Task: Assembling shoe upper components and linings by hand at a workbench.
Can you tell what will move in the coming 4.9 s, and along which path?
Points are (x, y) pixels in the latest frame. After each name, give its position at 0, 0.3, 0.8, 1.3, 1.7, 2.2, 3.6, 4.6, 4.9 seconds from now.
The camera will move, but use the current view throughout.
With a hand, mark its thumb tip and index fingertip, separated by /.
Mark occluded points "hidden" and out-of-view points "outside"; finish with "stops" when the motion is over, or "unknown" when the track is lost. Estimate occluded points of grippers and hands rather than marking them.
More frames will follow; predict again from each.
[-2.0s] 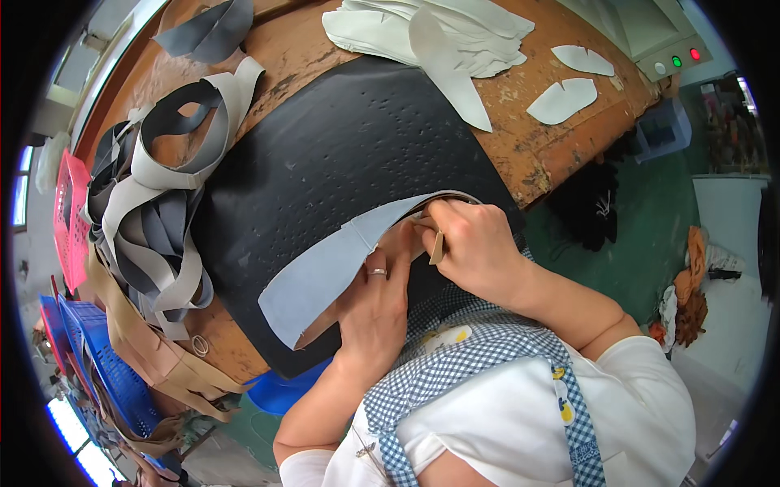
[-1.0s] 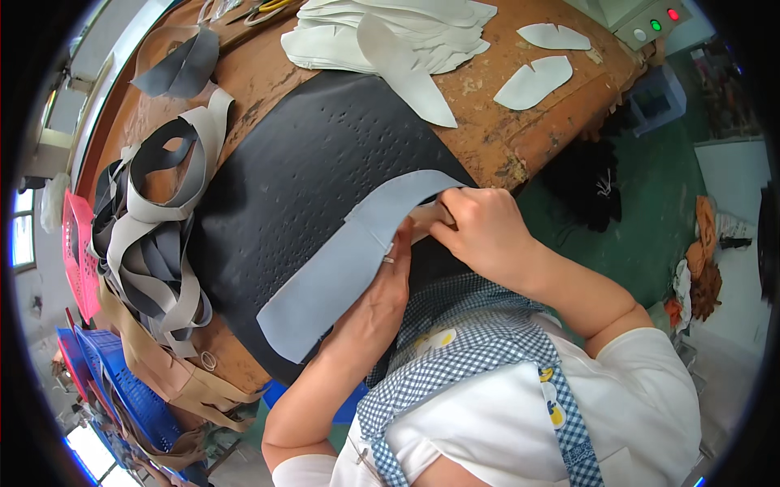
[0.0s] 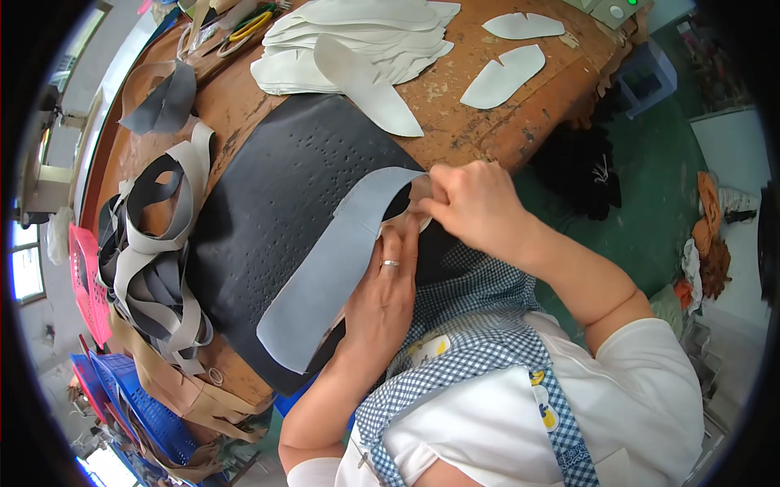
blue-gray shoe upper loop with tan lining: (351, 234) (337, 253) (324, 199) (328, 171) (333, 182) (333, 193) (371, 219) (380, 220) (378, 232)
left hand: (395, 277)/(402, 223) (403, 262)/(408, 212) (373, 286)/(312, 242) (353, 280)/(348, 253) (328, 274)/(319, 260) (324, 268)/(305, 261) (341, 251)/(361, 257) (358, 275)/(357, 285) (349, 293)/(351, 302)
right hand: (426, 200)/(445, 194) (391, 196)/(370, 165) (323, 135)/(306, 150) (363, 214)/(332, 189) (341, 251)/(340, 240) (348, 260)/(348, 254) (415, 253)/(401, 249) (401, 302)/(380, 265) (400, 306)/(379, 269)

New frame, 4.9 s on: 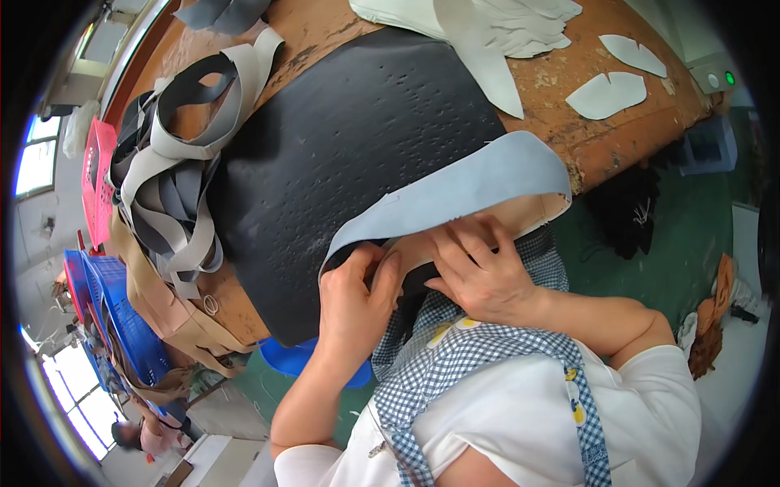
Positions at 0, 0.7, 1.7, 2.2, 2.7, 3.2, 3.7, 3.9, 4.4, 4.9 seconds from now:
blue-gray shoe upper loop with tan lining: (445, 201) (438, 205) (432, 220) (421, 221) (420, 226) (424, 210) (406, 204) (402, 207) (410, 203) (406, 223)
left hand: (396, 256)/(392, 266) (390, 270)/(386, 274) (361, 290)/(363, 296) (360, 295)/(361, 305) (358, 294)/(359, 305) (334, 316)/(334, 295) (329, 306)/(334, 294) (331, 308)/(336, 294) (352, 308)/(355, 293) (362, 318)/(377, 299)
right hand: (439, 284)/(434, 239) (419, 301)/(410, 252) (413, 309)/(392, 264) (413, 312)/(389, 272) (406, 317)/(373, 284) (409, 312)/(358, 286) (401, 315)/(355, 289) (399, 313)/(351, 292) (389, 301)/(372, 288) (431, 184)/(418, 141)

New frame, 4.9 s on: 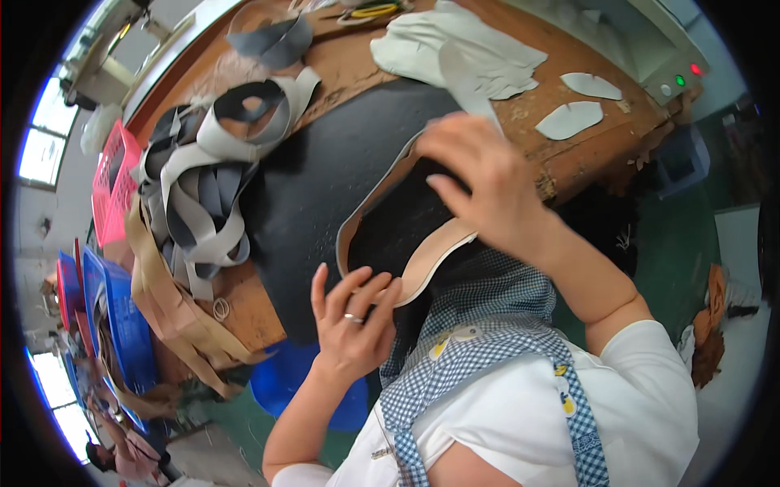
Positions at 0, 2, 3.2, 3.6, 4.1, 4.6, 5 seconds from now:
blue-gray shoe upper loop with tan lining: (420, 219) (341, 252) (326, 279) (336, 276) (344, 289) (337, 271) (296, 287)
left hand: (379, 309)/(396, 283) (346, 235)/(360, 238) (332, 248)/(344, 246) (342, 247)/(349, 244) (337, 251)/(344, 245) (334, 254)/(333, 246) (294, 267)/(347, 250)
right hand: (441, 184)/(433, 148) (353, 197)/(372, 204) (352, 229)/(364, 247) (348, 233)/(361, 234) (358, 241)/(366, 244) (367, 222)/(371, 241) (366, 222)/(366, 242)

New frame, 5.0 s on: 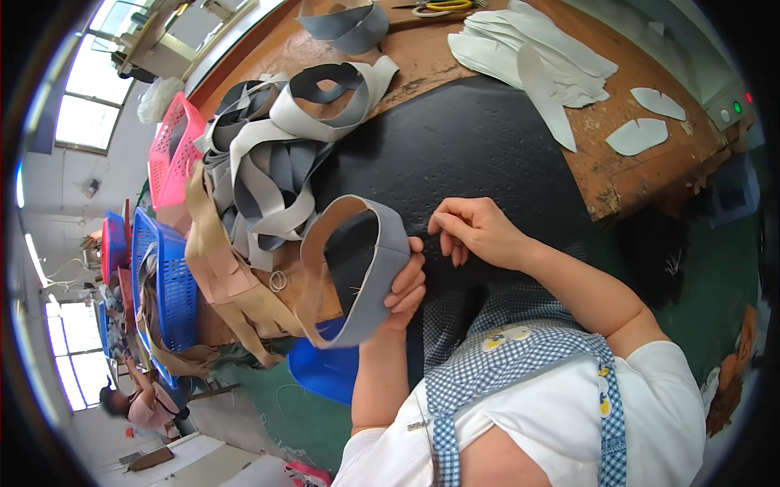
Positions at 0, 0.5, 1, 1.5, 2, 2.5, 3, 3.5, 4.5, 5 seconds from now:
blue-gray shoe upper loop with tan lining: (366, 270) (465, 300) (443, 206) (391, 183) (467, 267) (478, 246) (463, 260) (383, 282) (388, 295) (388, 299)
left hand: (367, 251)/(419, 242) (390, 269)/(386, 268) (352, 200)/(347, 201) (342, 213)/(350, 218) (408, 236)/(415, 234) (426, 252)/(424, 251) (435, 256)/(433, 245) (432, 245)/(433, 252) (432, 254)/(435, 258) (431, 257)/(435, 259)
right hand: (440, 216)/(437, 235) (498, 200)/(494, 204) (618, 468)/(580, 441) (549, 475)/(530, 456) (456, 223)/(457, 217) (463, 229)/(468, 213) (458, 238)/(461, 231) (450, 257)/(443, 225) (451, 268)/(434, 234) (450, 266)/(435, 231)

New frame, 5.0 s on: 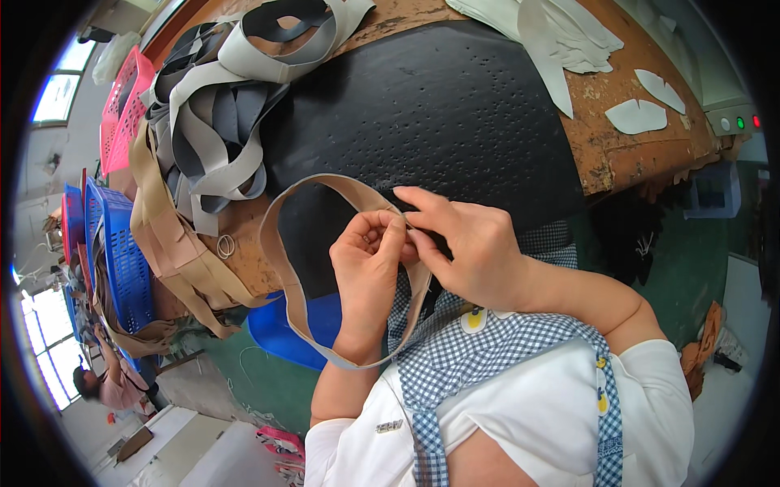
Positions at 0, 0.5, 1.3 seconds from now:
blue-gray shoe upper loop with tan lining: (346, 268) (350, 263) (363, 231)
left hand: (399, 217)/(403, 220) (417, 221)/(412, 223) (393, 249)/(382, 241)
right hand: (421, 230)/(406, 188) (429, 213)/(423, 177) (432, 218)/(427, 186)

